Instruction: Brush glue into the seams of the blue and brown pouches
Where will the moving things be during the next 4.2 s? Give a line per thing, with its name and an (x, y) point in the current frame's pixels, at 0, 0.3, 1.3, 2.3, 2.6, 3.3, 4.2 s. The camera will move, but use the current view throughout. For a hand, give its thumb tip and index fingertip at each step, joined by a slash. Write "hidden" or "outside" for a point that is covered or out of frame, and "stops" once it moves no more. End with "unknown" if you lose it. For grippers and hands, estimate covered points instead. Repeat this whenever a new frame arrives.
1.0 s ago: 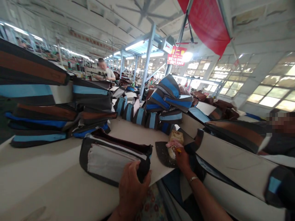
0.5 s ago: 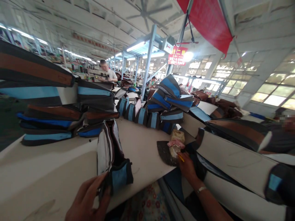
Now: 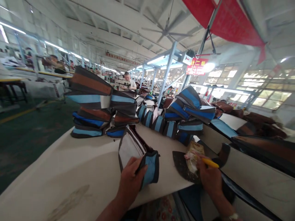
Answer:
yellow-handled glue brush: (195, 167) (185, 162) (184, 162) (182, 164) (175, 168) (192, 151) (163, 161)
dark pouch with light blue stripe and white side: (138, 155) (144, 159) (147, 161) (143, 162) (144, 163) (146, 165) (142, 173)
left hand: (146, 166)/(149, 165) (154, 163)/(156, 166) (151, 161)/(152, 161) (153, 174)/(157, 168) (156, 179)/(160, 172) (152, 185)/(157, 178) (125, 173)/(127, 169)

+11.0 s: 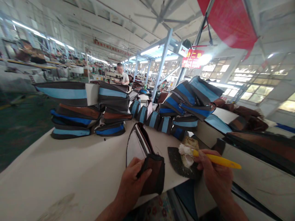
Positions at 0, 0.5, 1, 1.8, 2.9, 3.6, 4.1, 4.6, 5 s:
yellow-handled glue brush: (210, 158) (188, 172) (185, 172) (181, 176) (207, 164) (178, 172) (167, 152) (178, 152) (221, 159)
brown and blue pouch with floral side: (145, 158) (146, 157) (148, 158) (146, 158) (147, 161) (136, 164) (138, 178) (139, 180) (131, 165)
left hand: (150, 170)/(152, 171) (155, 166)/(156, 169) (158, 166)/(159, 171) (157, 169)/(160, 166) (143, 169)/(145, 165) (127, 173)/(124, 160) (136, 180)/(138, 163) (134, 180)/(136, 165) (110, 142)/(110, 138)
right hand: (201, 154)/(199, 154) (182, 169)/(179, 166) (175, 168)/(173, 165) (178, 171)/(174, 170) (193, 161)/(191, 161) (172, 169)/(172, 170) (165, 148)/(164, 154) (168, 148)/(165, 154) (217, 152)/(213, 153)

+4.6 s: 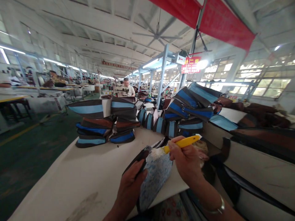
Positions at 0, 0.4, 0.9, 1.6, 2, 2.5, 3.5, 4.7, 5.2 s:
yellow-handled glue brush: (177, 145) (212, 147) (198, 156) (174, 156) (179, 157) (198, 158) (181, 170) (177, 166) (165, 152)
brown and blue pouch with floral side: (150, 172) (143, 164) (142, 159) (144, 164) (145, 164) (147, 166) (145, 171) (154, 170) (154, 176)
left hand: (147, 171)/(147, 161) (125, 144)/(124, 142) (166, 180)/(154, 165) (160, 174)/(161, 172) (158, 176)/(160, 172) (158, 176)/(160, 174) (166, 190)/(167, 192) (138, 177)/(135, 165) (147, 170)/(151, 162)
right hand: (170, 142)/(168, 148) (208, 142)/(207, 144) (195, 154)/(196, 154) (169, 152)/(172, 157) (174, 153)/(178, 161) (184, 153)/(186, 158) (178, 165)/(184, 175) (174, 163)/(177, 164) (159, 148)/(161, 151)

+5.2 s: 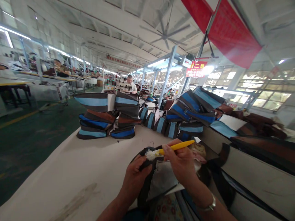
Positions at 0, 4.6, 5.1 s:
yellow-handled glue brush: (171, 149) (210, 158) (203, 156)
brown and blue pouch with floral side: (157, 171) (161, 108) (161, 108)
right hand: (166, 144)/(167, 148) (204, 155)/(205, 158) (198, 155)/(200, 159)

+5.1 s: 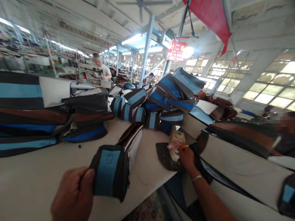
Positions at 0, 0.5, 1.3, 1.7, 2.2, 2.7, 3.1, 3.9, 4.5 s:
yellow-handled glue brush: (183, 147) (186, 160) (172, 183) (198, 195) (191, 199) (211, 203) (183, 194) (199, 192) (181, 191)
blue-striped pouch with dark brown side: hidden (120, 170) (130, 175) (133, 175) (131, 178) (132, 179) (131, 178) (111, 182) (118, 178)
right hand: (178, 147)/(180, 150) (182, 158)/(182, 158) (165, 180)/(162, 181) (181, 186)/(178, 186) (184, 194)/(181, 190) (189, 192)/(187, 193) (178, 189)/(177, 191) (188, 190)/(185, 187) (168, 191)/(168, 188)

